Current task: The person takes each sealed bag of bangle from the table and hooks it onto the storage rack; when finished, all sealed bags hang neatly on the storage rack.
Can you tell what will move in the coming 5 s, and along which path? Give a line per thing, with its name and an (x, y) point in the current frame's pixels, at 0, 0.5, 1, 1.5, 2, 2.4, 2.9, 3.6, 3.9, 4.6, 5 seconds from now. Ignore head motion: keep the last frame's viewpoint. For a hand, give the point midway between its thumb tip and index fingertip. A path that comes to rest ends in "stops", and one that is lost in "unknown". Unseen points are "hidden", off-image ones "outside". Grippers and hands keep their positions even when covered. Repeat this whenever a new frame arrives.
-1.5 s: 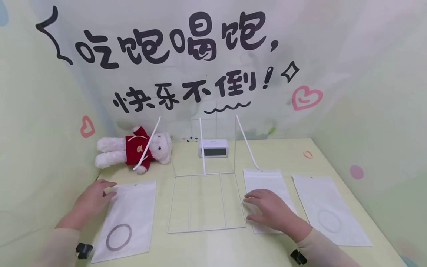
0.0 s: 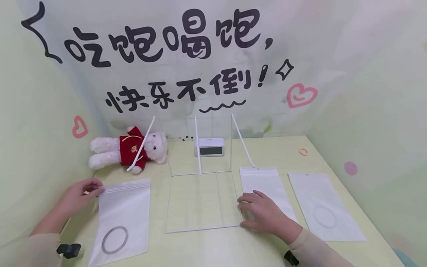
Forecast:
sealed bag with brown bangle: (123, 220) (127, 216) (131, 208) (128, 198) (127, 192) (131, 188) (135, 178) (146, 159) (149, 155) stops
left hand: (102, 189) (103, 182) (95, 183) (86, 173) (87, 165) (95, 159) (103, 152) (115, 135) (118, 134) (120, 168) (149, 206)

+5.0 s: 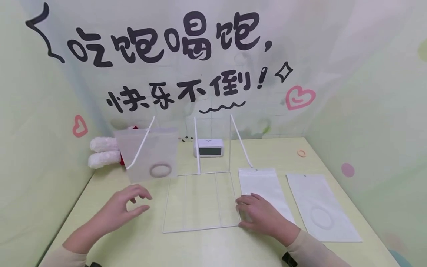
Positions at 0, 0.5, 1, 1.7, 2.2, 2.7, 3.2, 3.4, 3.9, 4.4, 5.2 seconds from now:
sealed bag with yellow-green bangle: (266, 196) (266, 196) (266, 196) (266, 196) (266, 196) (266, 199) (264, 200) (264, 200) (262, 197) (263, 198) (241, 199)
left hand: (148, 205) (160, 220) (162, 224) stops
right hand: (240, 219) (241, 218) (241, 217) (265, 177) (276, 173) (275, 172) (277, 171) (276, 172) (278, 168) (278, 171) (256, 169)

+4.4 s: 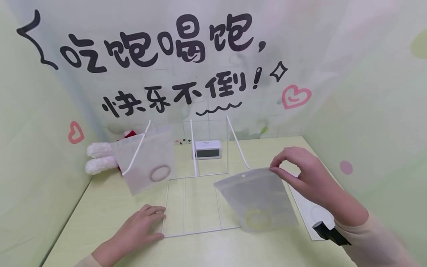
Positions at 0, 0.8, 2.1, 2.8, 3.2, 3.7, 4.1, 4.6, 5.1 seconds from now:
sealed bag with yellow-green bangle: (257, 200) (233, 202) (210, 169) (201, 164) stops
right hand: (274, 171) (250, 171) (221, 143) (222, 138) (248, 137) (281, 153) (307, 159) (317, 173) (317, 175)

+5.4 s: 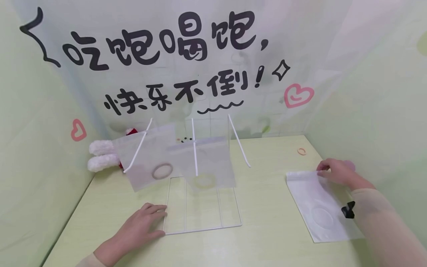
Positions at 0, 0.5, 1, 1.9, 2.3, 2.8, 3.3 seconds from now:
sealed bag with pale white bangle: (322, 205) (315, 201) (303, 188) (281, 175) (273, 186) (262, 183) (257, 177)
right hand: (320, 174) (321, 169) (320, 161) (296, 161) (289, 162) (275, 159) (266, 152)

